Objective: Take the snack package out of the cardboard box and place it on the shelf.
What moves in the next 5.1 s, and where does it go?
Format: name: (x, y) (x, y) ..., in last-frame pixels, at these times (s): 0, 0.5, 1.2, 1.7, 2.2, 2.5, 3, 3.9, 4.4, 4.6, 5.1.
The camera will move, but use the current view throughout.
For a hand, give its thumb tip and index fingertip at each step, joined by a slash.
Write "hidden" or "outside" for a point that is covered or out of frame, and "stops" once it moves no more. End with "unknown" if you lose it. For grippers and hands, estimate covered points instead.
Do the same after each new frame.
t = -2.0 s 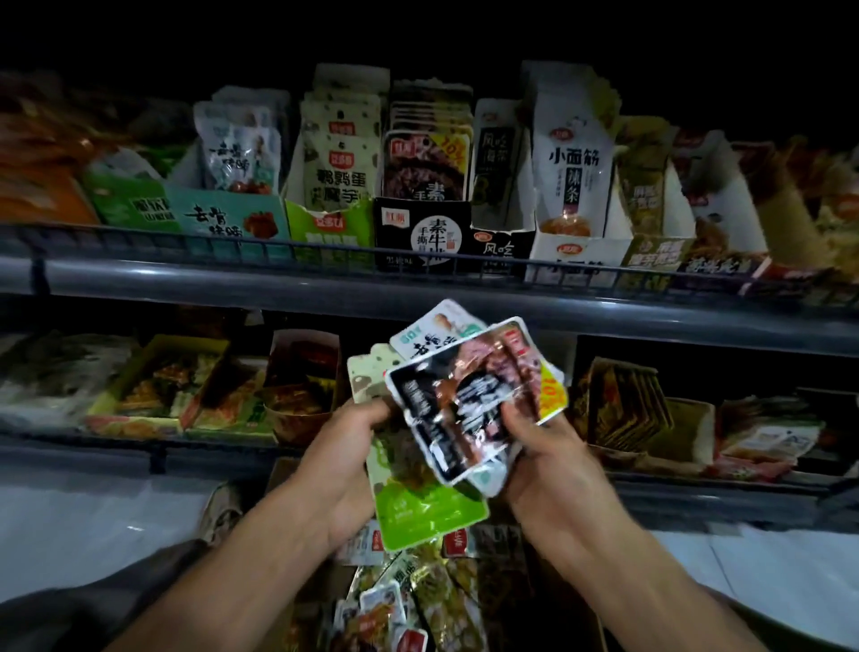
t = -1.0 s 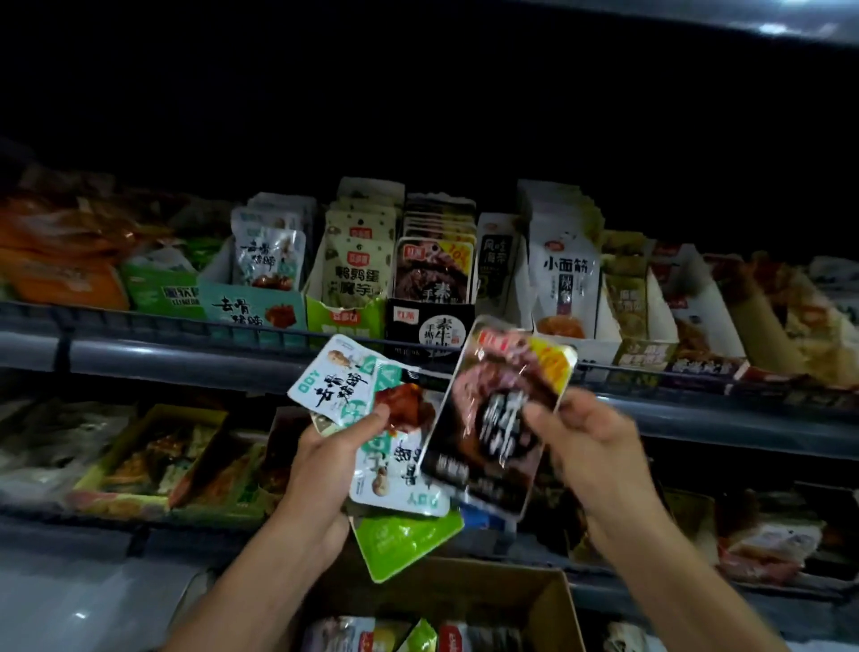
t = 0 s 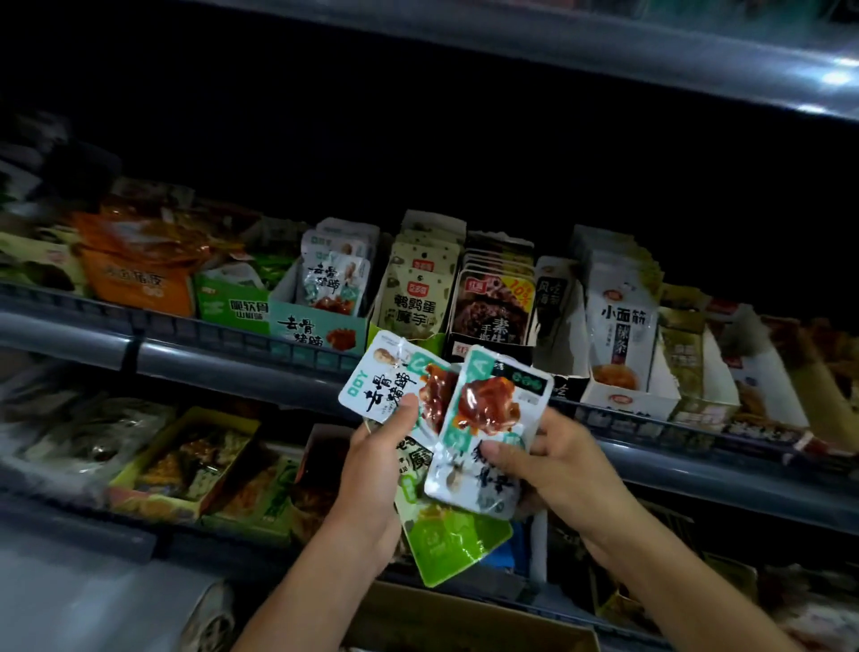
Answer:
white and teal pork trotter packet: (489, 430) (512, 420) (427, 400) (409, 374) (365, 254) (322, 264) (323, 273) stops
white and teal pork trotter packet: (403, 387) (430, 410) (347, 378) (331, 349) (375, 259) hidden hidden hidden hidden hidden hidden
green quail egg konjac packet: (440, 518) (413, 523) (383, 504) (349, 468) (308, 446) (303, 435) (309, 439) (445, 497) (530, 468) (507, 439) (400, 389)
green quail egg konjac packet: hidden hidden hidden (303, 441) (276, 440) (272, 433) (280, 430) (432, 489) (537, 476) (506, 451) (415, 393)
left hand: (425, 388)/(416, 389) (448, 428)/(440, 414) (387, 381)/(376, 377) (321, 364)/(331, 364) (257, 357)/(267, 356) (251, 347)/(256, 340) (266, 350)/(271, 344) (468, 460)/(451, 431) (531, 472)/(496, 406) (490, 447)/(480, 397) (421, 380)/(406, 340)
right hand: (487, 443)/(493, 414) (533, 402)/(517, 383) (401, 388)/(413, 368) (374, 369)/(379, 365) (367, 250)/(377, 253) (317, 274)/(347, 259) (351, 283)/(355, 291) (475, 480)/(503, 459) (524, 471)/(517, 445) (515, 423)/(510, 397) (409, 354)/(444, 332)

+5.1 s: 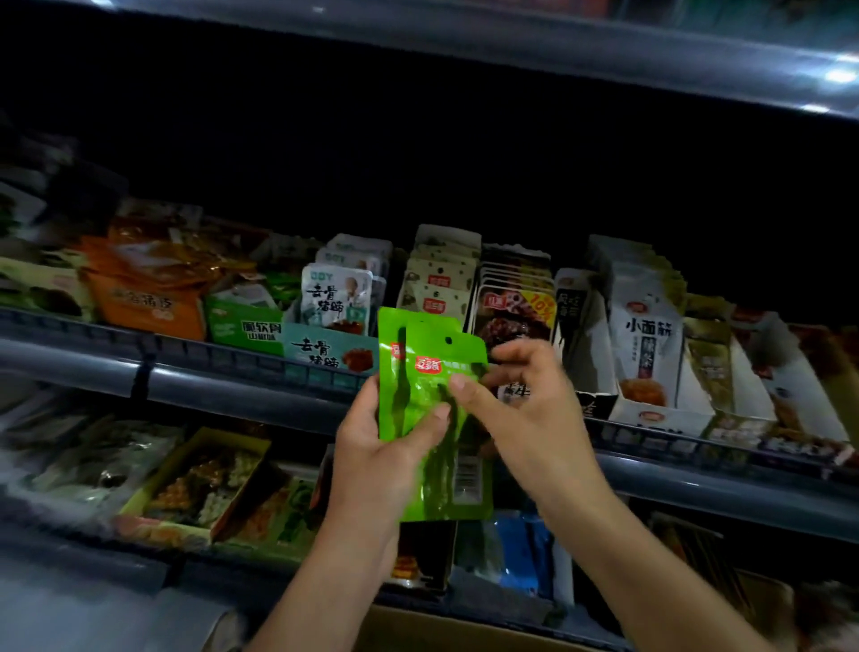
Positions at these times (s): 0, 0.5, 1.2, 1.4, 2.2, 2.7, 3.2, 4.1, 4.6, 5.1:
green quail egg konjac packet: (427, 417) (426, 401) (359, 379) (376, 387) (447, 267) (432, 316) stops
green quail egg konjac packet: (446, 423) (454, 455) (445, 289) (440, 301) (420, 336) hidden hidden hidden hidden hidden
left hand: (451, 408)/(433, 365) (441, 411)/(412, 367) (365, 392)/(346, 356) (383, 397)/(367, 362) (404, 405)/(377, 362) (427, 400)/(363, 342) (446, 513)/(423, 472) outside unknown
right hand: (439, 382)/(472, 356) (433, 393)/(420, 363) (476, 273)/(474, 247) (471, 289)/(462, 252) (471, 234)/(479, 220) (448, 282)/(444, 256) (479, 619)/(484, 574) outside outside outside

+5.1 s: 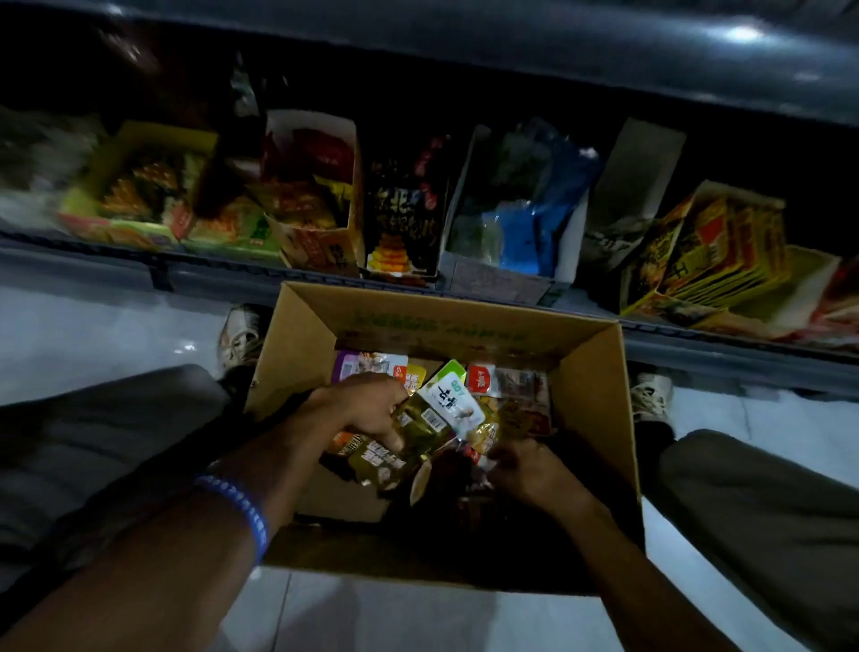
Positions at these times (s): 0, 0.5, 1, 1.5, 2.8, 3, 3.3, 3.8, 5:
white and teal pork trotter packet: (452, 401) (525, 202) (649, 113) outside outside stops
gold sesame konjac snack packet: (409, 433) (474, 347) (532, 238) (426, 121) outside outside outside outside outside
gold fish snack packet with orange logo: hidden hidden hidden (484, 89) outside outside outside hidden outside
gold fish snack packet with orange logo: (356, 446) (393, 395) (446, 351) (420, 311) (413, 181) (464, 223) (548, 211) (620, 201) (598, 103)
white and teal pork trotter packet: hidden hidden hidden (355, 259) (322, 152) (375, 198) (454, 227) (518, 254) (525, 177)
purple and white snack packet: hidden hidden (582, 116) (423, 6) outside outside outside outside outside
left hand: (403, 451)/(409, 420) (479, 348)/(478, 293) (530, 269)/(521, 245) (432, 169)/(430, 172) outside/(340, 20) (473, 56)/(441, 50) (523, 45)/(595, 49) (637, 93)/(603, 115) (596, 27)/(576, 54)
right hand: (484, 469)/(482, 459) (532, 262)/(500, 233) (622, 187)/(599, 166) outside (358, 52)/outside (431, 162)/(462, 37) (516, 193)/(509, 131) (741, 5)/(796, 12) unknown

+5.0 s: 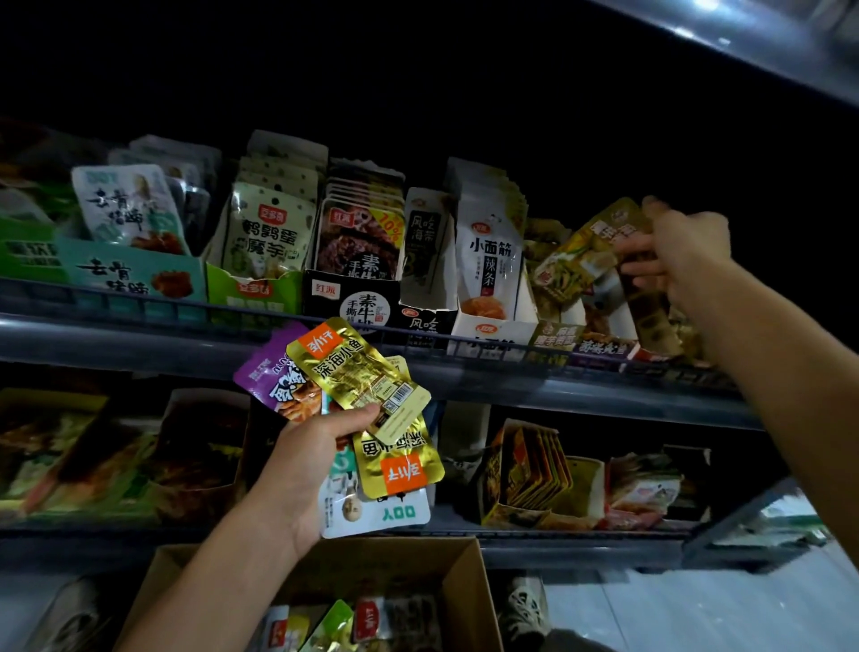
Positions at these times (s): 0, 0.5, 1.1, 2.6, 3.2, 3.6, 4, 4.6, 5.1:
gold sesame konjac snack packet: (591, 251) (551, 281) (548, 273) stops
gold fish snack packet with orange logo: (357, 376) (364, 377) (468, 407) (373, 469) (455, 437) (377, 421) (402, 448) (659, 371) (680, 362)
gold fish snack packet with orange logo: (397, 444) (397, 444) (405, 476) (350, 495) (359, 459) (365, 433) (368, 480) (663, 403) (663, 408)
white and teal pork trotter packet: (362, 487) (359, 483) (351, 479) (338, 521) (393, 399) (342, 396) (324, 405) (611, 325) (647, 323)
purple and white snack packet: (285, 379) (286, 375) (313, 392) (322, 416) (320, 419) (302, 405) (277, 395) (566, 326) (606, 315)
left hand: (389, 413)/(384, 417) (393, 412)/(386, 411) (403, 457)/(395, 432) (349, 420)/(372, 459) (351, 427)/(370, 416) (398, 450)/(395, 426) (377, 434)/(378, 409) (628, 343)/(622, 330) (647, 329)/(643, 331)
right hand: (654, 203)/(645, 211) (536, 264)/(542, 252) (463, 395)/(452, 394) (400, 492)/(372, 444) (422, 440)/(418, 434) (336, 486)/(375, 395) (384, 443)/(419, 380) (657, 377)/(650, 349) (674, 360)/(661, 346)

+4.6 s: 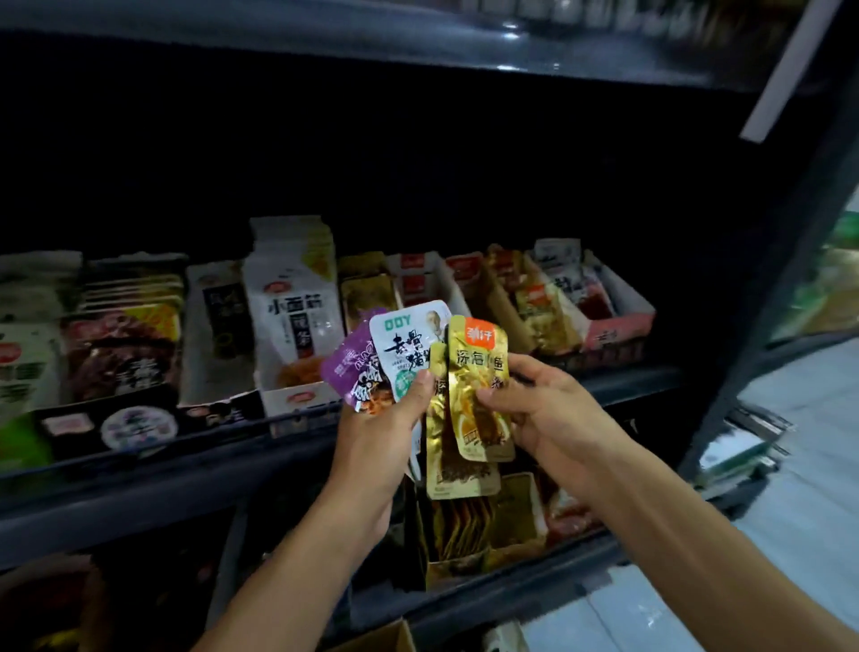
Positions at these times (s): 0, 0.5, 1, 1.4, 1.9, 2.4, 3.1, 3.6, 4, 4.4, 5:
gold fish snack packet with orange logo: (481, 387) (512, 366) (533, 359) (536, 316) (562, 308) (478, 362) (550, 289) (539, 301) (545, 305) hidden hidden
gold fish snack packet with orange logo: (456, 437) (490, 430) (509, 436) (512, 409) (508, 395) (488, 390) (558, 306) (553, 318) (554, 318) (549, 317) hidden
white and teal pork trotter packet: (409, 356) (469, 335) (429, 360) (472, 427) (484, 452) (468, 443) (449, 399) (442, 409) (435, 408) (387, 415) outside
purple and white snack packet: (360, 374) (421, 341) (364, 340) (405, 367) (408, 383) (403, 360) (374, 367) (366, 371) (357, 369) (294, 386) outside
left hand: (430, 371)/(427, 356) (466, 343)/(467, 344) (409, 334)/(398, 335) (466, 390)/(461, 373) (473, 407)/(458, 380) (447, 378)/(432, 359) (432, 378)/(425, 361) (427, 387)/(421, 368) (419, 386)/(411, 366) (375, 394)/(358, 379) outside
right hand: (474, 397)/(471, 364) (503, 366)/(493, 353) (517, 367)/(516, 355) (513, 327)/(515, 319) (553, 311)/(550, 304) (490, 370)/(496, 354) (561, 304)/(570, 285) (576, 296)/(575, 274) (560, 304)/(544, 266) (428, 363)/(427, 360) outside/(0, 353)

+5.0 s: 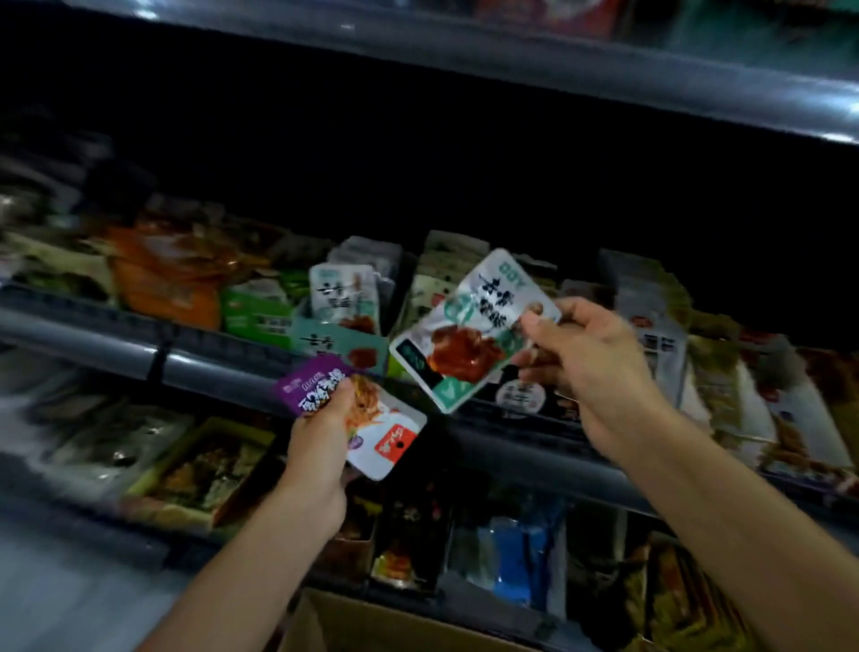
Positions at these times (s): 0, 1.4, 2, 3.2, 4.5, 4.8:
white and teal pork trotter packet: (475, 329) (326, 300) (318, 296) hidden hidden hidden
purple and white snack packet: (353, 414) (283, 394) (301, 382) outside (779, 415) (814, 427)
left hand: (355, 377)/(364, 397) (270, 351)/(289, 372) (329, 386)/(325, 364) (825, 465)/(815, 411) (765, 490)/(788, 433) (744, 510)/(776, 445)
right hand: (524, 321)/(524, 322) (331, 324)/(331, 251) (366, 306)/(375, 331) outside (785, 411)/(791, 371) (795, 518)/(813, 480)

